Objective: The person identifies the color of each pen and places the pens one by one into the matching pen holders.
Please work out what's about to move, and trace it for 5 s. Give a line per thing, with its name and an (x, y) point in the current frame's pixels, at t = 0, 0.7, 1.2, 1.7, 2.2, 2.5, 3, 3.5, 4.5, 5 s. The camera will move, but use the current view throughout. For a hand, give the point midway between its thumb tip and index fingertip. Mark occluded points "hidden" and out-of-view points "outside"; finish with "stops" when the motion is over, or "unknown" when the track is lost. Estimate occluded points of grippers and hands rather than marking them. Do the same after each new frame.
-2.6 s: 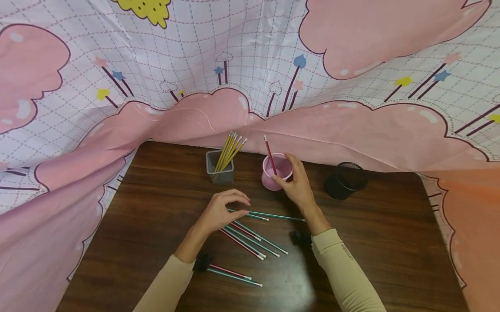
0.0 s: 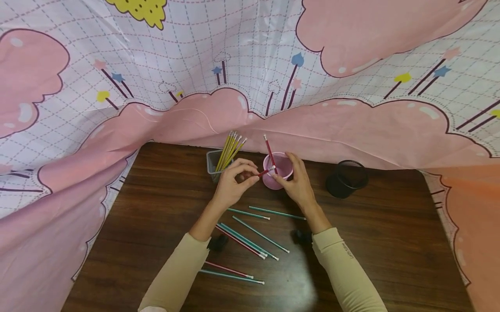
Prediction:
red pencil: (256, 176) (268, 150) (277, 140) (279, 144) (285, 154) stops
left hand: (261, 176) (271, 152) (281, 140) (284, 141) (276, 145) (269, 155) (262, 172) (256, 187) (246, 223) (245, 234)

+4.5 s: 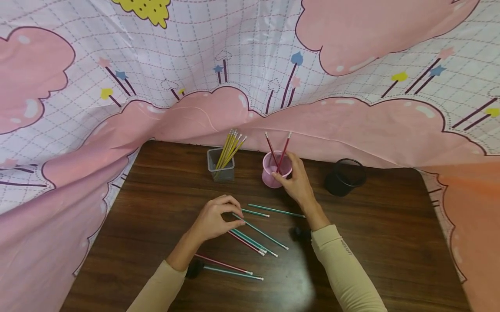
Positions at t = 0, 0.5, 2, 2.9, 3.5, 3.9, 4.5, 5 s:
red pencil: (240, 239) (240, 239) (243, 240) (251, 213) (254, 202) (259, 185) (264, 171) (270, 157)
left hand: (246, 220) (245, 231) (247, 240) (254, 214) (257, 201) (262, 186) (267, 171) (272, 157)

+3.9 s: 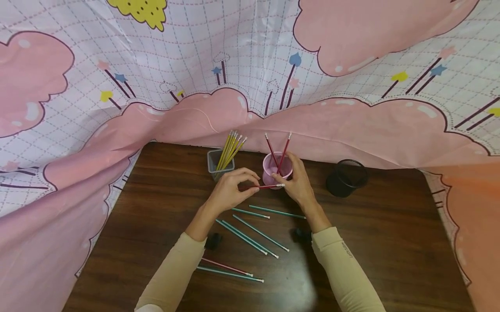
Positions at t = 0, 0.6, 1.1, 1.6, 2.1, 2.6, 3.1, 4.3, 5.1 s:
red pencil: (259, 186) (264, 173) (270, 158) (281, 141) (291, 143) (289, 149) (291, 165) stops
left hand: (262, 187) (267, 172) (272, 158) (283, 143) (293, 143) (291, 148) (273, 147) (240, 174) (226, 197)

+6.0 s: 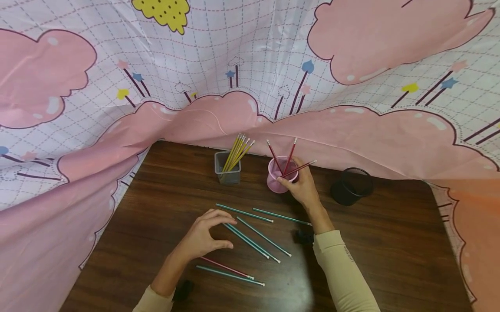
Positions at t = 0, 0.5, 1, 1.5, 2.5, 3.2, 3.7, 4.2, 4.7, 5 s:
red pencil: (223, 266) (223, 266) (223, 266) (231, 267) (239, 251) (252, 201) (264, 180) (279, 158) (284, 148) (289, 150)
left hand: (237, 234) (238, 250) (237, 260) (236, 266) (245, 250) (257, 201) (267, 182) (281, 159) (286, 148) (294, 145)

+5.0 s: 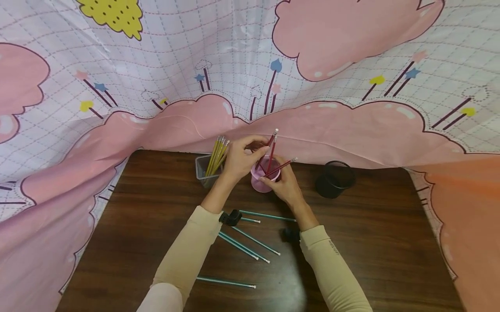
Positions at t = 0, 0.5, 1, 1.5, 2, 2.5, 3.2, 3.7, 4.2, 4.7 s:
red pencil: (266, 150) (274, 174) stops
left hand: (271, 145) (270, 149) (269, 154) (266, 158) (267, 165) (261, 183) (258, 195) (264, 206) (270, 211) (274, 215)
right hand: (268, 166) (268, 166) (268, 166) (274, 170) (288, 172) (311, 170) (332, 170) (340, 170) stops

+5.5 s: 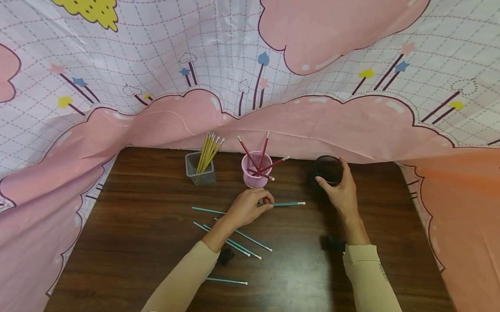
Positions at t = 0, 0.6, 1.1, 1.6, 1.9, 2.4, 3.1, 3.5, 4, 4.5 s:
teal pencil: (277, 205) (301, 192) (307, 182) (320, 159) (318, 153) (323, 152) (312, 171) stops
left hand: (275, 205) (296, 194) (311, 182) (322, 159) (321, 153) (325, 153) (319, 157) (315, 162) (313, 164) (318, 171)
right hand: (330, 168) (330, 168) (330, 168) (331, 168) (329, 169) (324, 171) (324, 170) (327, 173) (340, 192) (325, 208)

